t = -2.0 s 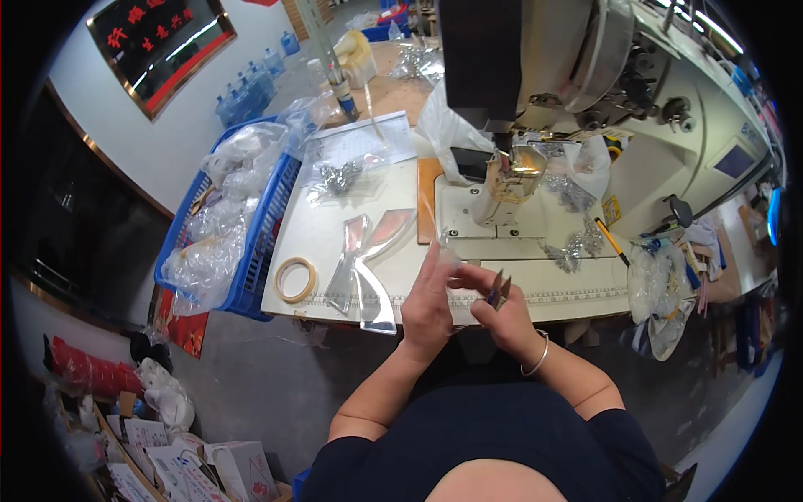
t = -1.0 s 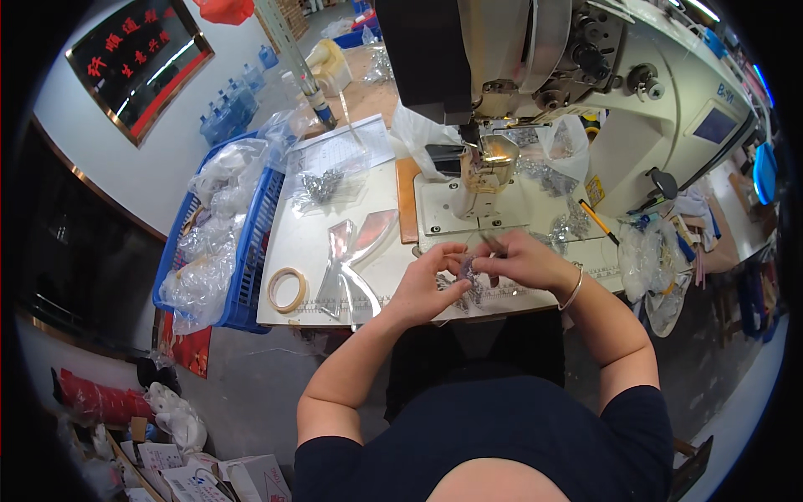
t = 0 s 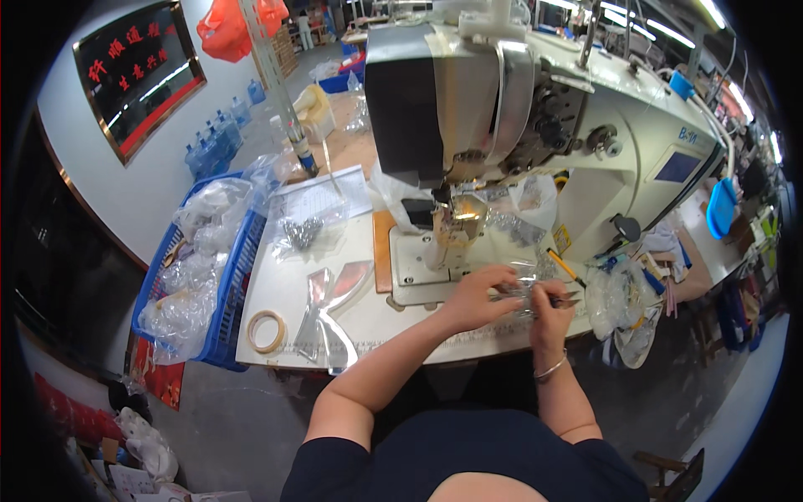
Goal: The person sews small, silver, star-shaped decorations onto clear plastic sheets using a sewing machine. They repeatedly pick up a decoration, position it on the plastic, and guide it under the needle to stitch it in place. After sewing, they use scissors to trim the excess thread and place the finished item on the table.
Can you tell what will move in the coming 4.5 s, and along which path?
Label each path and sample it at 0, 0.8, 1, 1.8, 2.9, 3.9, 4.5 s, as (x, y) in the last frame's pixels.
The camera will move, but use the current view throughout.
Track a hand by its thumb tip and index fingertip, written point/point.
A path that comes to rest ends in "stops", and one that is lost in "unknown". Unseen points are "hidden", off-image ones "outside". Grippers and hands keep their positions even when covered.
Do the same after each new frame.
metal thread snips: (563, 301) (498, 233) (493, 230) (492, 234) (494, 236) hidden hidden
silver rhinestone decoration: (524, 289) (447, 234) (448, 232) (447, 235) (449, 233) (449, 326) (438, 326)
clear plastic sheet: (524, 281) (445, 243) (445, 239) (444, 243) (446, 240) (454, 329) (456, 344)
left hand: (518, 302)/(515, 281) (434, 216)/(434, 213) (439, 193)/(444, 189) (438, 160)/(440, 175) (438, 190)/(438, 196) (444, 336)/(450, 321) (417, 330)/(425, 325)
right hand: (534, 289)/(538, 291) (467, 220)/(471, 227) (469, 218)/(473, 223) (468, 222)/(472, 222) (470, 224)/(472, 224) (504, 321)/(504, 302) (487, 329)/(481, 309)

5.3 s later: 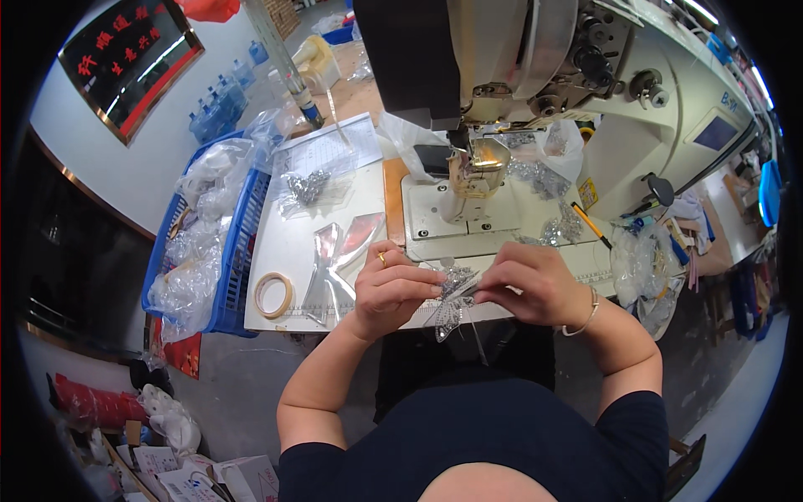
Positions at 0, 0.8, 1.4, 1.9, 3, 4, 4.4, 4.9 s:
metal thread snips: hidden (505, 274) (484, 255) (465, 261) (537, 291) (385, 252) (498, 248) (548, 224)
silver rhinestone decoration: (449, 296) (454, 294) (443, 271) (428, 279) (308, 184) stops
clear plastic sheet: (464, 314) (466, 315) (444, 255) (422, 277) (315, 194) stops
clear plastic sheet: (335, 267) (335, 267) (335, 267) (335, 267) (335, 267) (340, 264) (412, 292) (424, 294)
left hand: (436, 286)/(435, 291) (437, 285)/(434, 287) (429, 277)/(435, 248) (427, 284)/(430, 270) (321, 204)/(316, 202) (316, 256)/(323, 249) (399, 286)/(412, 271) (405, 284)/(414, 261)
right hand: (485, 298)/(495, 288) (494, 287)/(502, 262) (457, 285)/(452, 252) (439, 285)/(434, 267) (515, 297)/(515, 292) (361, 261)/(359, 255) (478, 245)/(476, 223) (530, 238)/(544, 235)

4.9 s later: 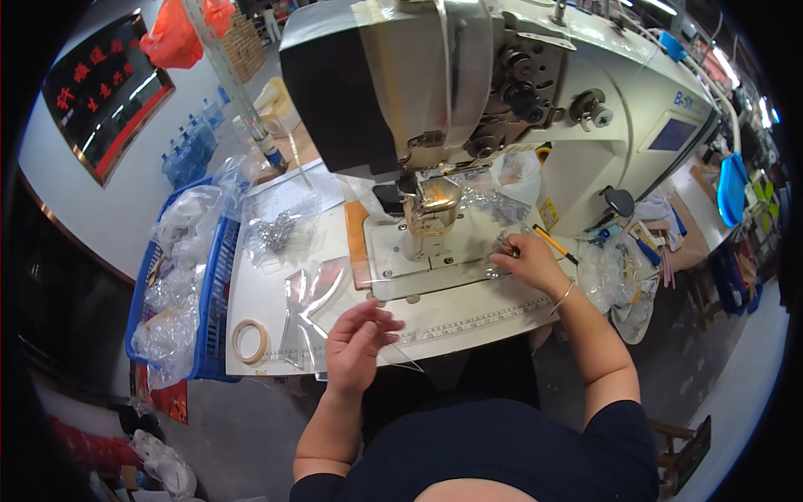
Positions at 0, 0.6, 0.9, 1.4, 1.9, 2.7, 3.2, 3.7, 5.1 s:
metal thread snips: (509, 250) (450, 297) (457, 293) (456, 306) (458, 308) (461, 311) (461, 309) (461, 306) (466, 301)
silver rhinestone decoration: (501, 256) (431, 302) (426, 300) (428, 317) stops
clear plastic sheet: (391, 333) (428, 320) (431, 314) (426, 333) (425, 336) (424, 339) (426, 339) (426, 341) (423, 331)
left hand: (370, 326)/(377, 303) (402, 317)/(415, 314) (407, 322)/(418, 316) (405, 329)/(415, 323) (418, 323)/(417, 317) (419, 326)/(417, 324) (419, 325)/(418, 324) (418, 326)/(415, 325) (415, 325)/(406, 308)
right hand: (493, 266)/(507, 261) (434, 310)/(431, 267) (437, 310)/(435, 266) (437, 323)/(427, 297) (446, 322)/(431, 299) (446, 326)/(430, 303) (450, 328)/(431, 302) (444, 330)/(426, 306) (446, 327)/(435, 275)

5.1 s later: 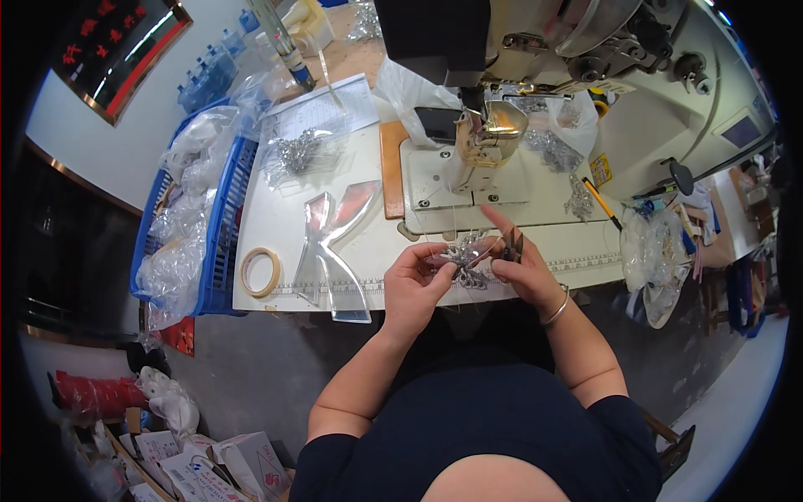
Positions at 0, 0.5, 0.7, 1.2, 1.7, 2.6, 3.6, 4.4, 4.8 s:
metal thread snips: (512, 247) (495, 255) (498, 253) (509, 249) (530, 247) (500, 253) (548, 208) (517, 245) (506, 246)
silver rhinestone decoration: (468, 260) (466, 260) (469, 261) (468, 268) (464, 273) (459, 268) (492, 209) (468, 228) (459, 236)
clear plastic sheet: (458, 274) (457, 272) (459, 273) (458, 283) (447, 289) (454, 288) (481, 218) (452, 251) (446, 257)
left hand: (452, 266)/(443, 246) (452, 265)/(448, 250) (455, 268)/(457, 254) (457, 268)/(457, 262) (457, 270)/(457, 262) (463, 281)/(473, 246) (470, 221)/(499, 195) (467, 240)/(464, 226) (458, 243)/(456, 237)
right hand: (488, 274)/(480, 212) (464, 269)/(471, 256) (468, 271)/(474, 258) (477, 261)/(479, 235) (500, 246)/(508, 221) (477, 266)/(481, 257) (517, 202)/(521, 202) (485, 239)/(493, 237) (477, 251)/(485, 230)

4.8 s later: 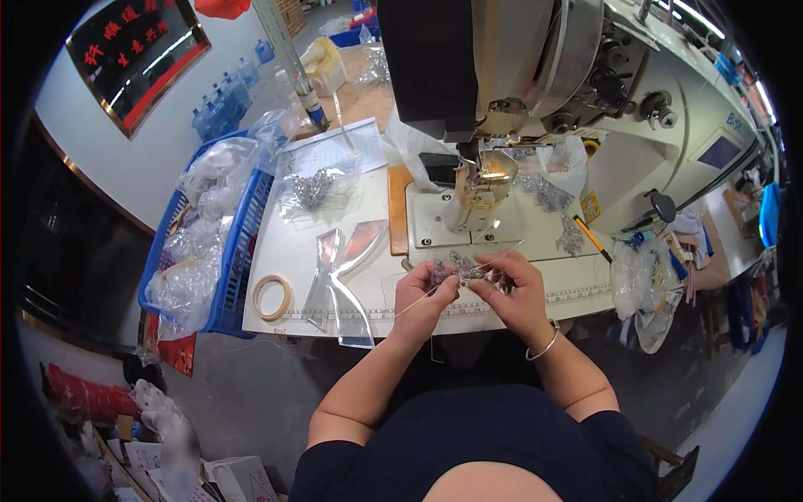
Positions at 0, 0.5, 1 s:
silver rhinestone decoration: (457, 270) (455, 281) (452, 286)
clear plastic sheet: (444, 289) (441, 300) (441, 305)
left hand: (456, 277)/(454, 272) (458, 291)/(456, 283) (455, 300)/(454, 288)
right hand: (472, 284)/(480, 264) (468, 291)/(470, 281) (466, 294)/(468, 285)

